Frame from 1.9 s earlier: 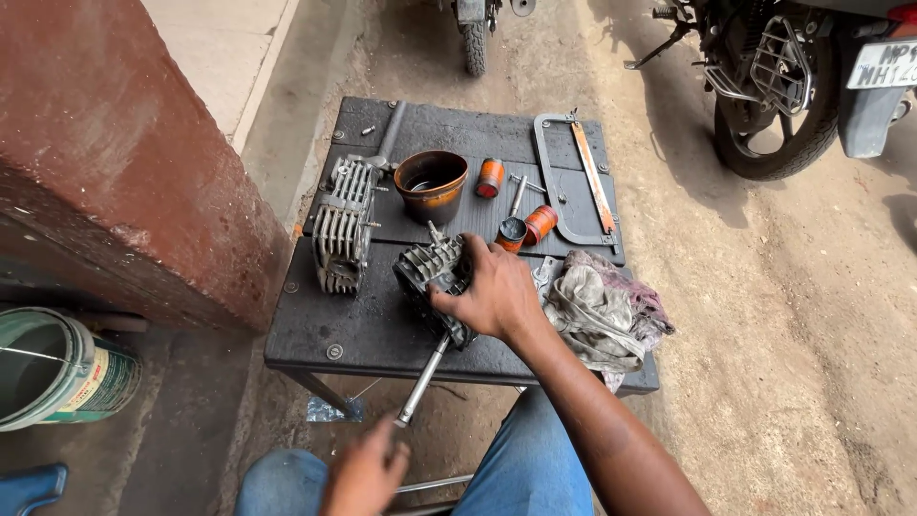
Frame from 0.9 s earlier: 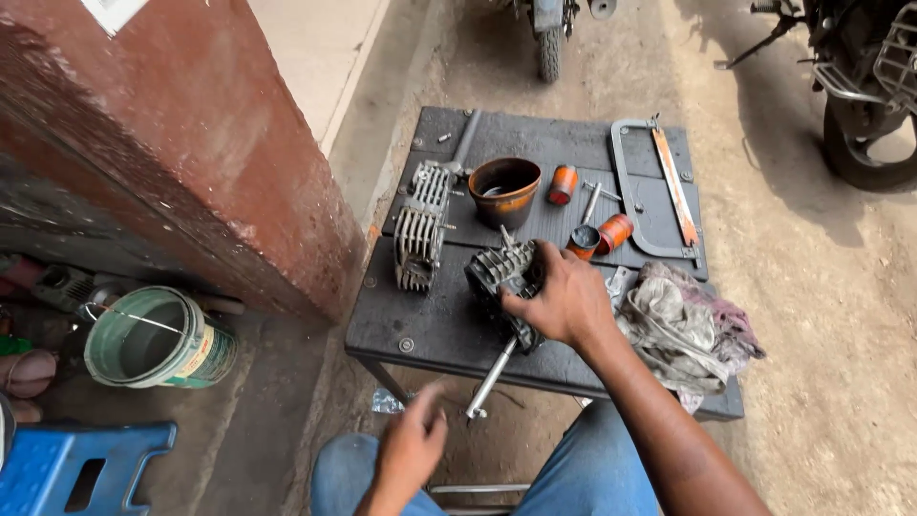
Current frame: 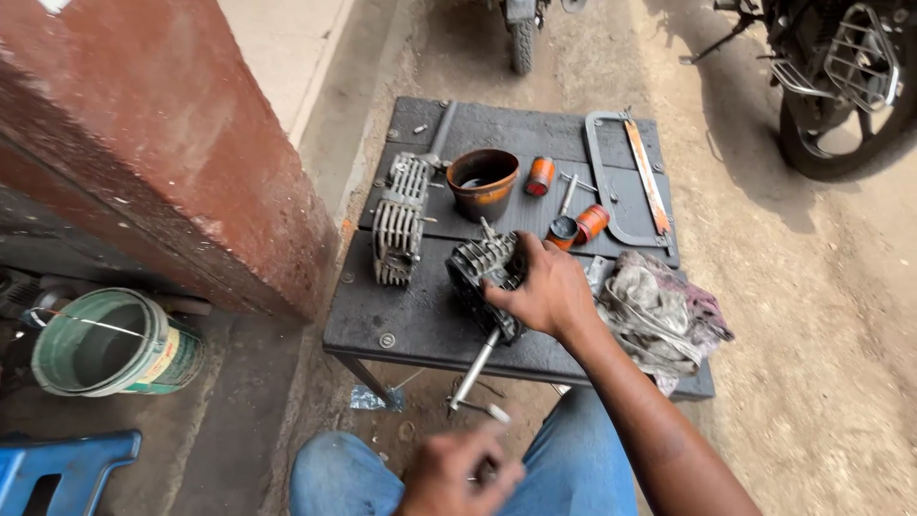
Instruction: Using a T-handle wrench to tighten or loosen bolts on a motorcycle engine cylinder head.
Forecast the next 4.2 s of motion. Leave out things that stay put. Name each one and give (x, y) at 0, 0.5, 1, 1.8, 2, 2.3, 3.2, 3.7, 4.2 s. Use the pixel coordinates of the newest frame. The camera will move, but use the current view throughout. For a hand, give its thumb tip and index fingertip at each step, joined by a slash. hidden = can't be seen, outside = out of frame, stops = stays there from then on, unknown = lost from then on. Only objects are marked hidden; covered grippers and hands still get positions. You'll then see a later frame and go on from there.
left hand: (488, 446)/(487, 402) (445, 424)/(452, 390) (500, 470)/(505, 418) (464, 444)/(468, 407) (482, 473)/(485, 432) (458, 447)/(457, 411) (472, 433)/(477, 391) (479, 452)/(482, 407) (471, 438)/(474, 393)

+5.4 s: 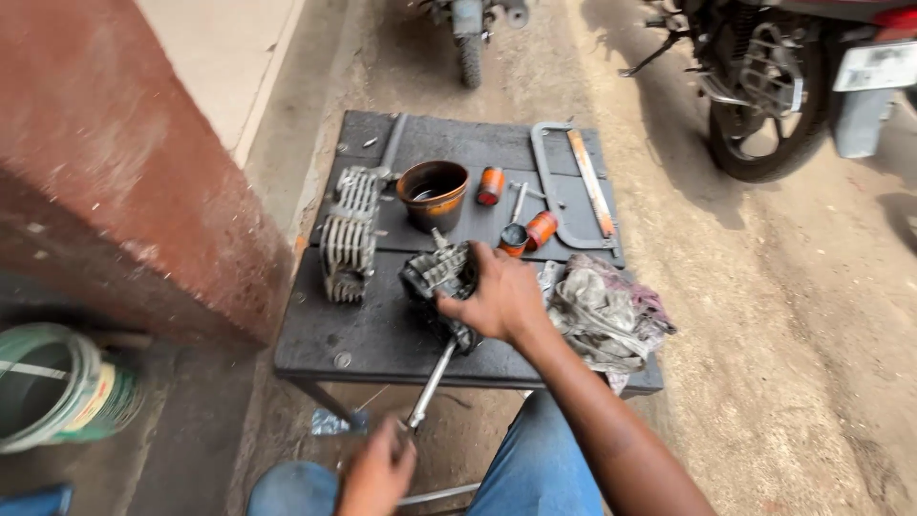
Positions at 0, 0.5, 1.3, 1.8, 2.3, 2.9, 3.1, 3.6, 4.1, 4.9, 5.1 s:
steel T-handle wrench: (431, 384) (413, 385) (390, 386) (394, 389) (412, 384) (446, 373) (445, 382) (448, 380) (448, 388) stops
finned engine cylinder head: (441, 288) (439, 279) (431, 282) (429, 283) (420, 288) (452, 278) (452, 287) stops
right hand: (441, 296)/(478, 246) (430, 299)/(465, 249) (422, 299)/(457, 248) (420, 300)/(455, 248) (418, 306)/(453, 255) (455, 295)/(488, 247) stops

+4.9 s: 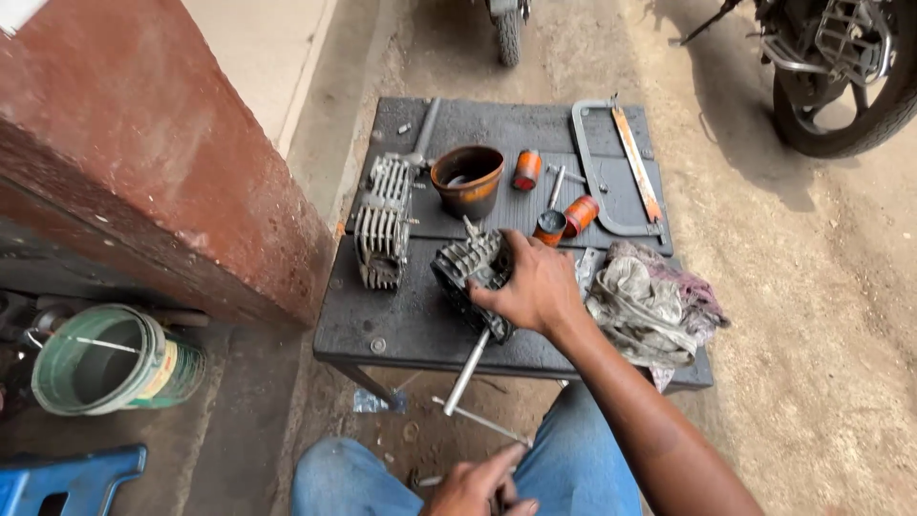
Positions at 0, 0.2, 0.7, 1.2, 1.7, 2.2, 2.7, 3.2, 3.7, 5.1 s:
left hand: (484, 467)/(487, 427) (443, 425)/(442, 385) (486, 474)/(480, 427) (459, 433)/(458, 392) (476, 452)/(471, 414) (479, 439)/(480, 396) (462, 436)/(464, 400) (482, 450)/(488, 400) (437, 423)/(436, 385) (488, 473)/(490, 431)

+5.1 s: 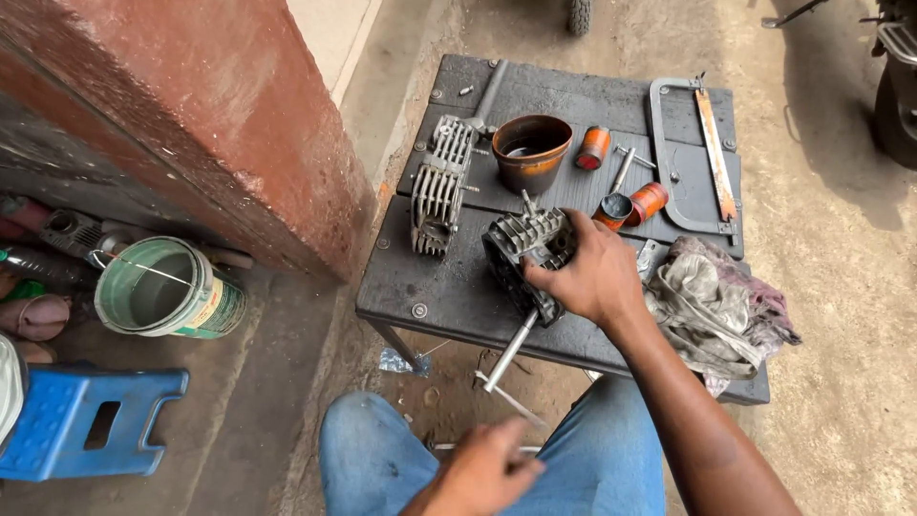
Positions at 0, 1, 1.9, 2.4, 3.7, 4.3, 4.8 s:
steel T-handle wrench: (510, 351) (510, 350) (503, 345) (507, 333) (502, 350) (500, 352) (499, 338)
left hand: (522, 453)/(527, 411) (527, 451)/(529, 415) (466, 373)/(474, 347) (527, 444)/(539, 399) (478, 436)/(480, 397) (461, 397)/(449, 354) (511, 435)/(503, 372)
right hand: (526, 266)/(568, 214) (524, 287)/(567, 195) (521, 281)/(569, 202) (525, 277)/(570, 199) (518, 283)/(567, 201) (517, 282)/(566, 206) (517, 285)/(564, 208)

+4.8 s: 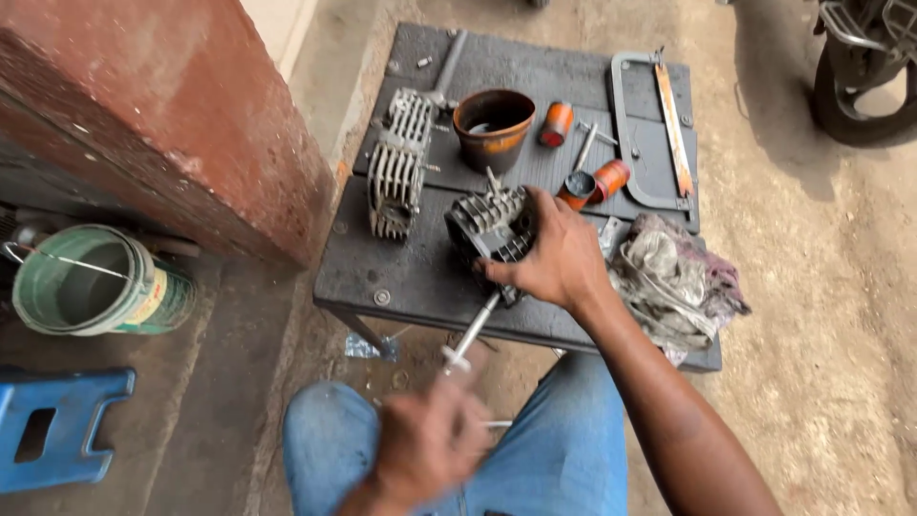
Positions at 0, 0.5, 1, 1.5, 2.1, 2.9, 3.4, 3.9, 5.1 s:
steel T-handle wrench: (471, 331) (473, 346) (471, 333) (472, 332) (460, 353) (452, 351) (458, 354) (455, 337) (451, 338)
finned engine cylinder head: (489, 235) (493, 252) (490, 240) (492, 239) (476, 255) (454, 253) (453, 259) (472, 246) (467, 241)
left hand: (487, 429)/(477, 366) (441, 409)/(428, 363) (469, 411)/(476, 364) (446, 380)/(436, 352) (443, 359)/(467, 367) (442, 372)/(459, 383) (439, 364)/(456, 365) (483, 428)/(437, 363) (422, 397)/(434, 369)
right hand: (489, 276)/(534, 196) (488, 282)/(534, 196) (489, 278)/(534, 196) (489, 274)/(533, 196) (472, 285)/(518, 198) (452, 299)/(494, 202) (453, 299)/(492, 203) (468, 280)/(516, 195) (467, 283)/(511, 200)

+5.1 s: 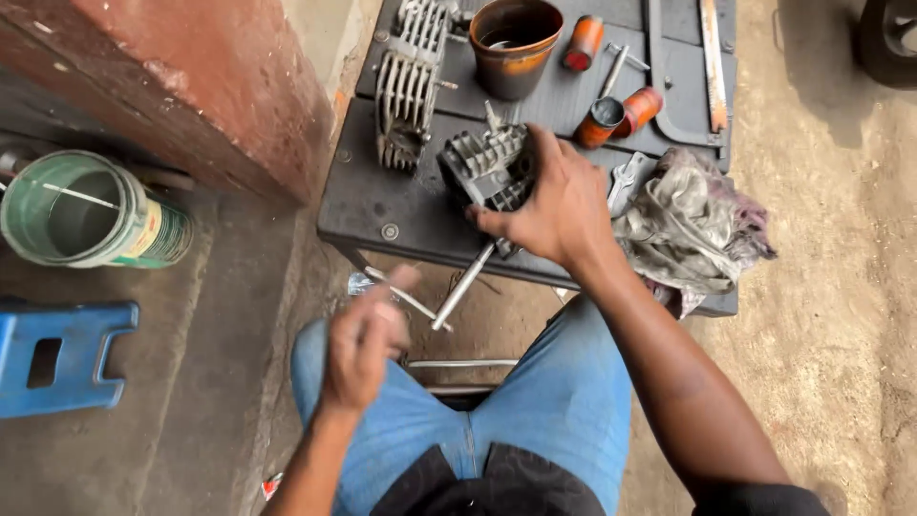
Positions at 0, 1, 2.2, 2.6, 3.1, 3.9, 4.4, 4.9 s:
steel T-handle wrench: (461, 287) (461, 299) (472, 284) (488, 274) (490, 267) (498, 270) (499, 280) (500, 295)
small steel spanner: (622, 183) (622, 183) (601, 217) (619, 214) (386, 162) (403, 189) (400, 194) (407, 209)
left hand: (429, 347)/(443, 318) (429, 349)/(432, 321) (471, 310)/(458, 298) (480, 314)/(482, 266) (471, 312)/(461, 314) (484, 315)/(474, 311) (480, 322)/(487, 327) (501, 318)/(476, 335)
right hand: (481, 227)/(535, 134) (482, 220)/(538, 123) (558, 284)/(586, 243) (639, 203)/(645, 194) (424, 168)/(418, 132) (445, 183)/(430, 165) (424, 194)/(458, 200) (444, 203)/(447, 196)

